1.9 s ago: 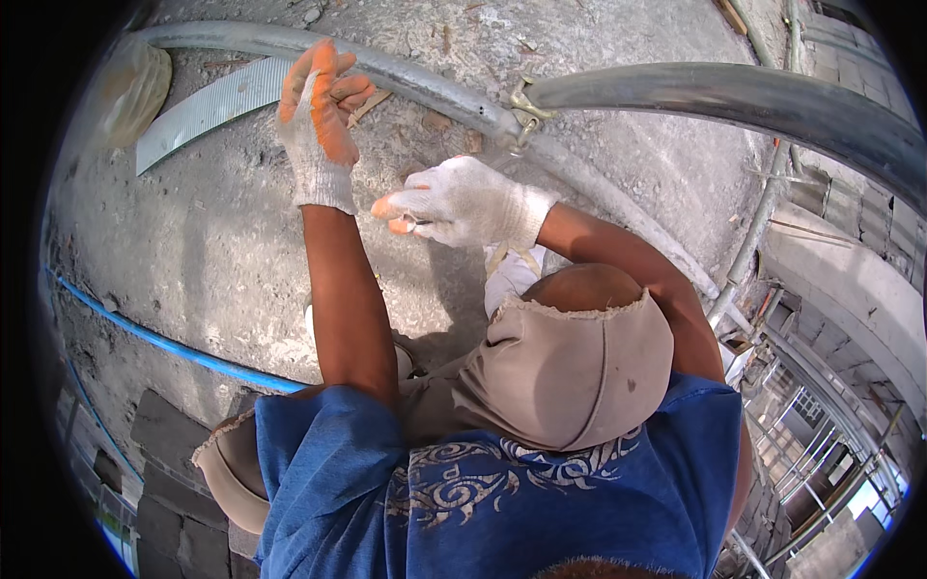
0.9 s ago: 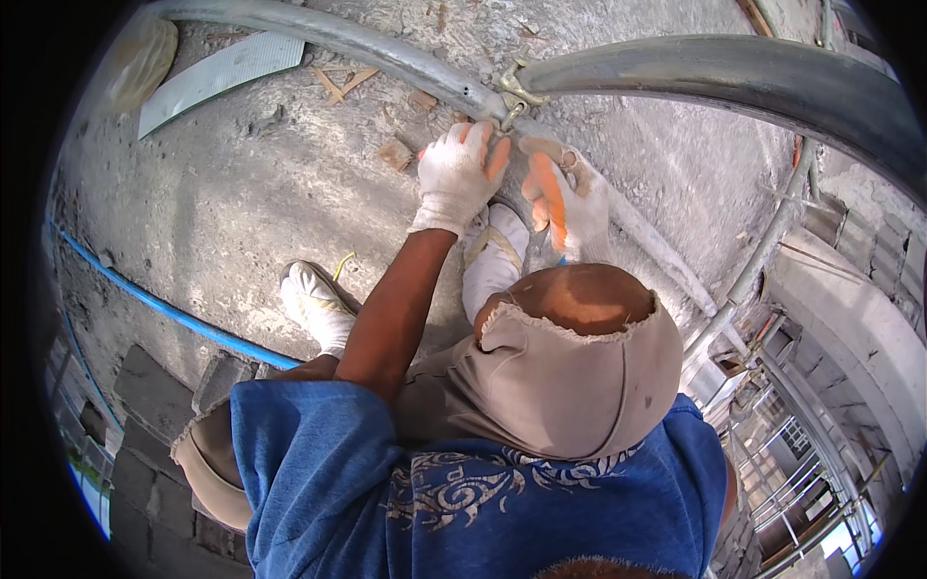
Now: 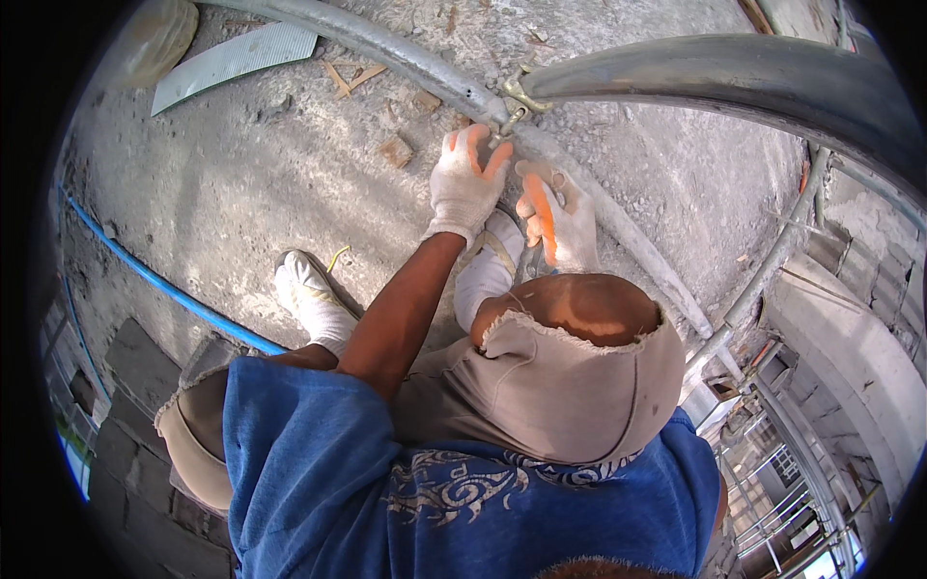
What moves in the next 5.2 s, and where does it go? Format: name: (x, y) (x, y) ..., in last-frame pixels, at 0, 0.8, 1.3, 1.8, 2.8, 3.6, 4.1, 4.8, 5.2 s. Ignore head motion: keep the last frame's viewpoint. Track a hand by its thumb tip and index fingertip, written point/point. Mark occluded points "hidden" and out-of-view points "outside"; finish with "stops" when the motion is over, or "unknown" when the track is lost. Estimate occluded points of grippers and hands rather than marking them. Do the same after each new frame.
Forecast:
silver combination wrench: (542, 239) (537, 222) (536, 223) (535, 228) (501, 211) (566, 228) (579, 248) (535, 190) (544, 186)
left hand: (509, 149)/(484, 136) (504, 148)/(485, 138) (508, 146)/(486, 131) (505, 152)/(482, 131) (486, 142)/(473, 124) (512, 154)/(493, 135) (507, 155)/(493, 135) (475, 141)/(483, 142) (486, 145)/(492, 139)
right hand: (532, 180)/(522, 171) (517, 185)/(510, 176) (513, 188)/(509, 185) (515, 190)/(511, 189) (486, 212)/(483, 206) (591, 184)/(583, 167) (610, 256)/(608, 253) (560, 238)/(565, 228) (562, 226)/(572, 211)

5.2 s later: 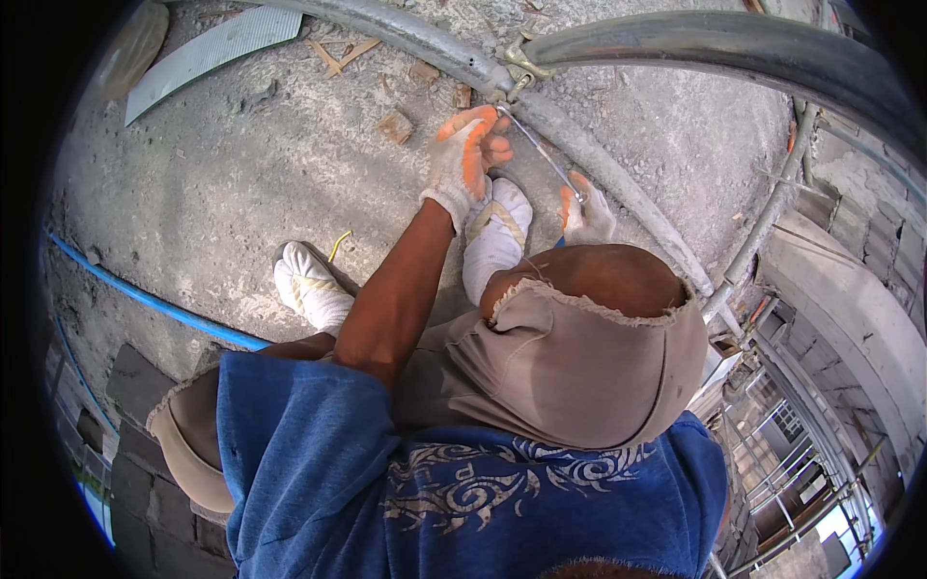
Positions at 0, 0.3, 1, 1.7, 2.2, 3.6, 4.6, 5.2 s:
silver combination wrench: (543, 153) (554, 152) (563, 147) (468, 84) hidden (378, 158) (591, 183) (554, 191)
left hand: (485, 115)/(489, 110) (486, 115)/(492, 111) (493, 111)/(497, 113) (470, 139)/(479, 142) (461, 118)/(472, 127) (476, 142)/(470, 138) (511, 117)/(492, 103) (506, 121)/(486, 104)
right hand: (565, 192)/(573, 176) (584, 191)/(590, 176) (583, 169)/(595, 152) (403, 91)/(388, 68) (402, 86)/(402, 81) (396, 160)/(391, 145) (600, 145)/(578, 148) (561, 155)/(540, 160)

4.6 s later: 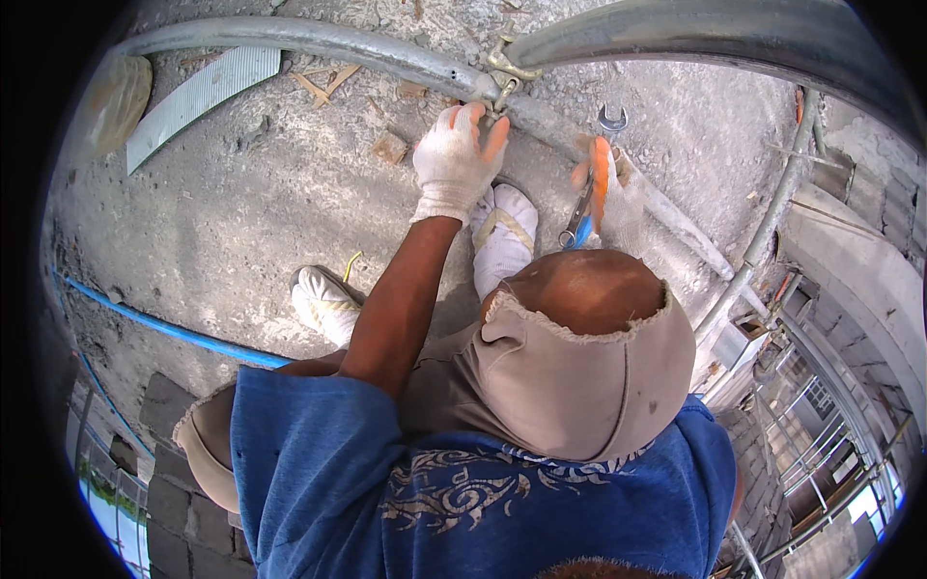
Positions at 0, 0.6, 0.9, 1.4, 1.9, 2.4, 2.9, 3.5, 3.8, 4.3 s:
silver combination wrench: (592, 181) (556, 193) (547, 192) (536, 197) (533, 198) (527, 191) stops
right hand: (596, 142)/(576, 146) (558, 156)/(540, 162) (546, 160)/(532, 174) (529, 169)/(519, 185) (523, 171)/(519, 193) (517, 172)/(515, 194) stops

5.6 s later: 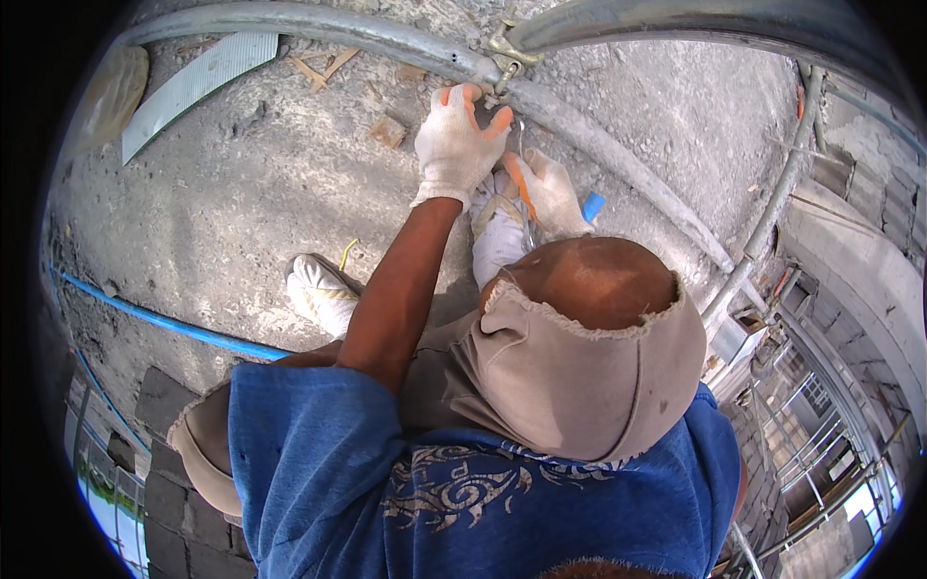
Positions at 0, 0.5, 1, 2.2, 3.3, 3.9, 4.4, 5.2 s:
silver combination wrench: (523, 177) (524, 177) (523, 178) (524, 178) (522, 178) (522, 176) (525, 208) (685, 71)
left hand: (505, 113)/(474, 100) (504, 113)/(478, 99) (506, 115)/(477, 98) (499, 116)/(476, 103) (503, 116)/(482, 98) (500, 102)/(505, 111) (545, 84)/(529, 106) outside/(420, 6)
right hand: (510, 159)/(514, 180) (510, 158)/(513, 176) (509, 157)/(510, 175) (510, 154)/(512, 173) (507, 152)/(510, 168) (508, 153)/(510, 171) (509, 153)/(511, 174) (701, 58)/(676, 38)

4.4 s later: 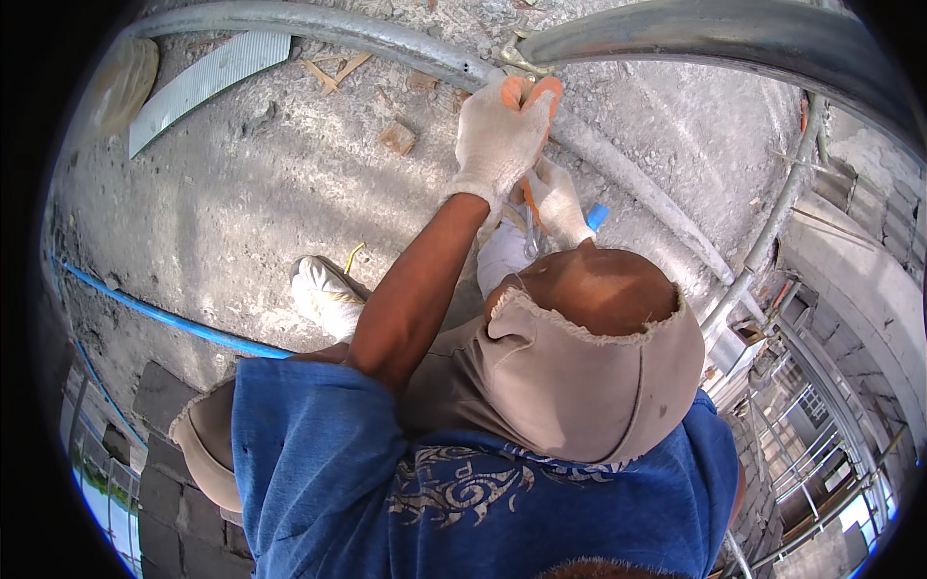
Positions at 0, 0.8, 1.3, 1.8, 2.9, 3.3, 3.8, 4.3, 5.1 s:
silver combination wrench: (530, 217) (692, 86) (637, 125) (601, 48) (584, 66) (580, 70) (577, 60) (611, 52) (583, 29)
left hand: (555, 96)/(538, 117) (438, 6)/(433, 13) outside outside outside outside stops
right hand: (516, 163)/(517, 183) (708, 74)/(684, 52) (637, 110)/(631, 104) (624, 95)/(616, 96) (625, 85)/(609, 68) (609, 85)/(596, 73) (603, 60)/(624, 82) (638, 63)/(644, 80) (605, 20)/(654, 32)

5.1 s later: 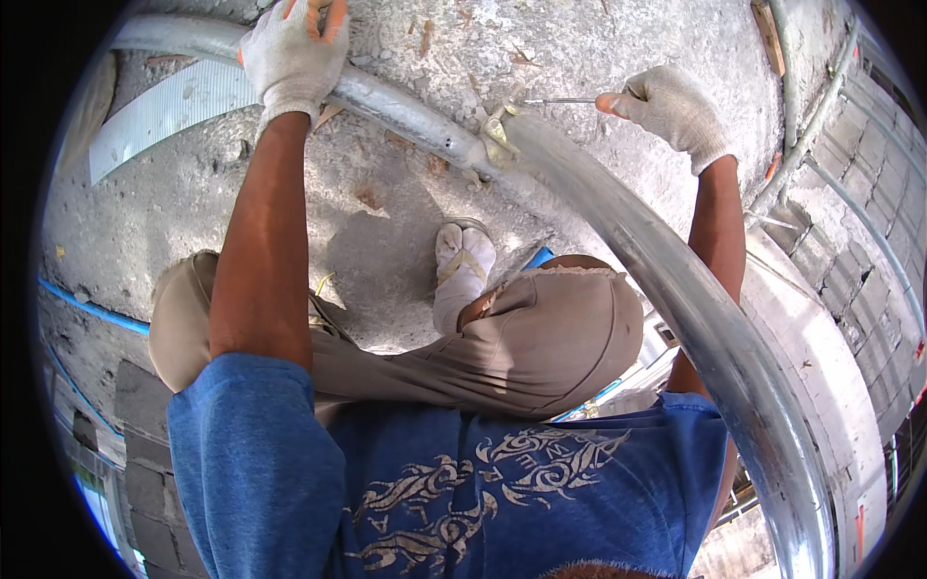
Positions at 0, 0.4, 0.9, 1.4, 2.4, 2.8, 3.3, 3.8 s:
silver combination wrench: (577, 101) (577, 104) (561, 117) (558, 115) (577, 132) (583, 135) (585, 131) hidden
left hand: (339, 5)/(329, 3) (338, 4)/(329, 4) (337, 5)/(327, 4) (339, 4)/(329, 5) (339, 3)/(330, 4) (348, 4)/(339, 6) (560, 5)/outside (661, 182)/(634, 166)
right hand: (603, 105)/(648, 116) (603, 113)/(648, 124) (585, 128)/(605, 157) (579, 133)/(595, 147) (642, 141)/(627, 135) (709, 137)/(672, 170) (734, 168)/(694, 109) (833, 420)/(854, 334)

